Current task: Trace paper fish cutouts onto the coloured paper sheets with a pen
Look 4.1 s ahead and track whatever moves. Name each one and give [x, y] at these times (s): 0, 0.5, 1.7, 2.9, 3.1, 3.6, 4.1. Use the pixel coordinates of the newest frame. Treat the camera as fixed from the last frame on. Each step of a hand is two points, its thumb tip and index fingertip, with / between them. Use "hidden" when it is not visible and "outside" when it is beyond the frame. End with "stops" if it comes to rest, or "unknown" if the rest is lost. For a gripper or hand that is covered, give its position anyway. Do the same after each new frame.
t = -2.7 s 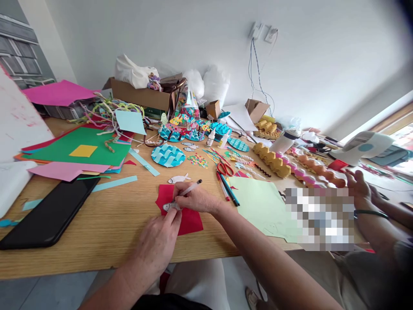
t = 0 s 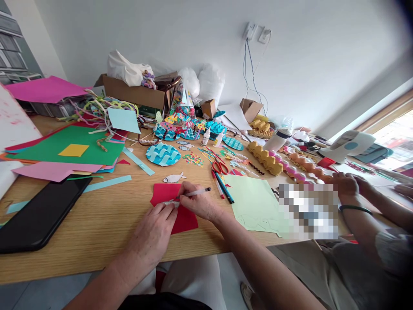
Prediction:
clear pen with black end: [195, 193] [193, 195] [196, 191] [200, 192] [201, 192] [201, 198] [199, 202]
left hand: [166, 218]/[178, 209] [166, 219]/[179, 209] [166, 217]/[178, 208] [176, 219]/[181, 205] stops
right hand: [182, 198]/[180, 200] [182, 199]/[180, 200] [186, 200]/[184, 202] [189, 200]/[187, 201] [191, 201]/[189, 201] [190, 200]/[189, 203] [189, 202]/[187, 204]

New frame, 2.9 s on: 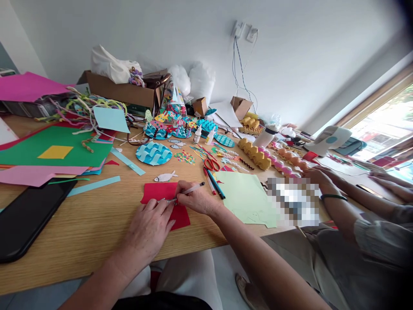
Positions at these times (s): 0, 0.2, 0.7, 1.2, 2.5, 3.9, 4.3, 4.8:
clear pen with black end: [191, 189] [192, 189] [192, 195] [190, 199] [194, 198] [194, 201] [194, 200] [198, 197]
right hand: [181, 198]/[179, 199] [182, 198]/[180, 199] [182, 198]/[180, 201] [181, 200]/[179, 202] [182, 201]/[180, 203] [184, 204]/[181, 208] [183, 205]/[180, 207] [187, 205]/[183, 206]

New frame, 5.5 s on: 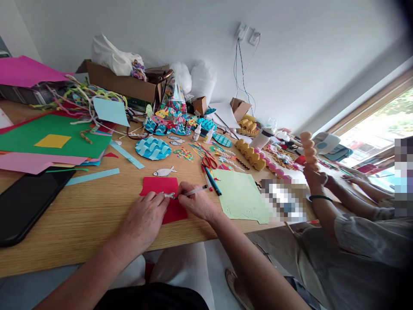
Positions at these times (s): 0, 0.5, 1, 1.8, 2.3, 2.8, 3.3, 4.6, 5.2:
clear pen with black end: [193, 191] [189, 190] [186, 187] [184, 195] stops
small white paper fish template: [168, 196] [167, 196] [166, 196] [165, 197] [164, 196] [163, 196] [161, 201] [162, 197] [162, 197]
left hand: [162, 208]/[168, 202] [160, 208]/[167, 204] [158, 206]/[168, 202] [155, 204]/[168, 201] [154, 204]/[168, 201] [150, 205]/[166, 202] [146, 206]/[163, 201] stops
right hand: [182, 199]/[180, 200] [178, 197]/[177, 198] [178, 196]/[176, 197] [172, 198]/[173, 202] [171, 201]/[170, 204] [170, 203]/[167, 205] stops

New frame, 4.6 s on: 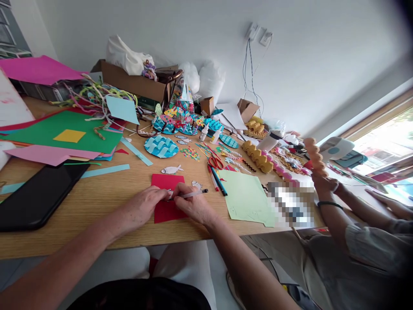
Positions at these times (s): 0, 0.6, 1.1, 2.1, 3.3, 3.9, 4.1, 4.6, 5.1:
right hand: [178, 200]/[175, 202] [178, 201]/[173, 202] [179, 202]/[174, 204] [179, 203]/[175, 204] [175, 201]/[172, 202] [174, 201]/[172, 202] [172, 202]/[170, 202] [178, 196]/[177, 199] [179, 188]/[176, 189]

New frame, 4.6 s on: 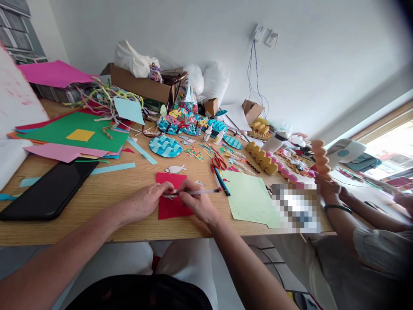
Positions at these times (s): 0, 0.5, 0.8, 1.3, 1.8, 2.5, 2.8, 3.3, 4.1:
clear pen with black end: [199, 192] [193, 194] [193, 195] [202, 187] [193, 190] [191, 190] [187, 192] [185, 193] [181, 194]
left hand: [158, 196]/[172, 195] [158, 195]/[175, 197] [161, 188]/[169, 197] [167, 192]/[170, 199] [168, 192]/[170, 199] [165, 193]/[169, 199] [166, 193]/[167, 199] [163, 189]/[162, 197] [162, 185]/[162, 191]
right hand: [181, 194]/[180, 196] [182, 187]/[179, 187] [182, 187]/[179, 189] [186, 188]/[183, 189] [179, 197]/[173, 199] [177, 197]/[171, 199] [173, 198]/[168, 199] [169, 197]/[165, 197] [167, 194]/[164, 195]

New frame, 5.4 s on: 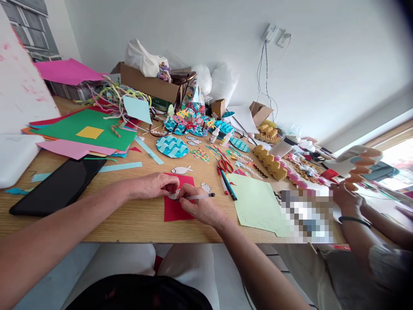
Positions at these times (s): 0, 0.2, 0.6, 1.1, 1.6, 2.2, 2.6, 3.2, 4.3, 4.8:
clear pen with black end: [197, 196] [199, 197] [199, 197] [202, 199] [203, 197] [201, 197] [203, 195] [206, 192] [207, 193] [211, 193]
left hand: [171, 195]/[174, 197] [170, 194]/[174, 198] [174, 194]/[176, 202] [175, 194]/[177, 204] [174, 195]/[179, 204] [173, 194]/[176, 202] [175, 193]/[178, 201] [168, 192]/[175, 202] [175, 194]/[184, 197] [173, 193]/[188, 198]
right hand: [183, 201]/[179, 202] [185, 202]/[180, 203] [184, 202]/[180, 203] [187, 203]/[183, 204] [189, 201]/[186, 203] [186, 200]/[184, 202] [189, 199]/[187, 201] [195, 196]/[194, 197] [195, 196]/[194, 198] [199, 198]/[197, 199]

